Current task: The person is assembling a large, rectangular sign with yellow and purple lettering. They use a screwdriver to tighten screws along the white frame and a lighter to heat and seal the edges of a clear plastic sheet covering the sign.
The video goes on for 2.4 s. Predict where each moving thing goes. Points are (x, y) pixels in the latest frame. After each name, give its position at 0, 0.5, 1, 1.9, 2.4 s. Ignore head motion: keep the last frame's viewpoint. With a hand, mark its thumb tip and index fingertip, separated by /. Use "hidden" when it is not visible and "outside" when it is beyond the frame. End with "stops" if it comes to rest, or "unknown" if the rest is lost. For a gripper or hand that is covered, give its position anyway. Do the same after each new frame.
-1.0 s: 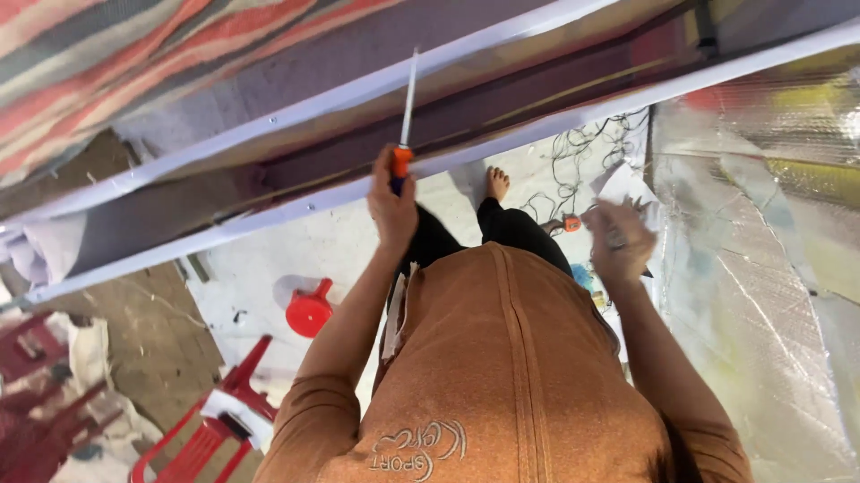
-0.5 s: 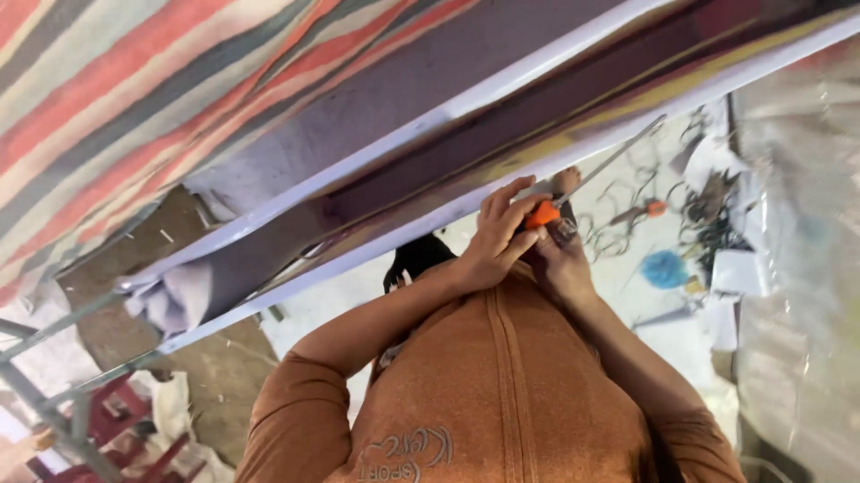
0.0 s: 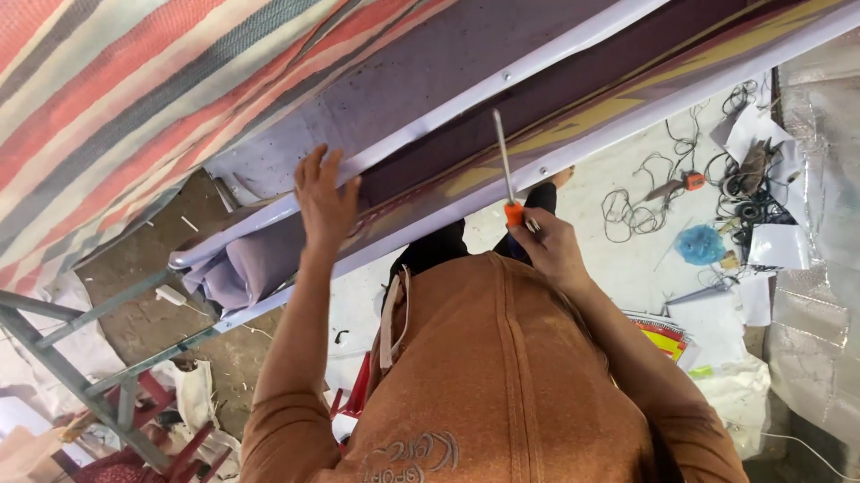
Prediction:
orange-handled screwdriver: (512, 199) (467, 200) (466, 176) (313, 231) (246, 273)
small dark lighter: (532, 225) (489, 225) (488, 203) (375, 245) (429, 230)
left hand: (360, 180)/(342, 153) (356, 175)/(351, 151) (279, 220)/(273, 201) (325, 234)/(319, 220) (257, 268)/(250, 278)
right hand: (509, 226)/(514, 221) (469, 229)/(478, 218) (467, 204)/(475, 193) (366, 258)/(378, 255) (412, 238)/(407, 231)

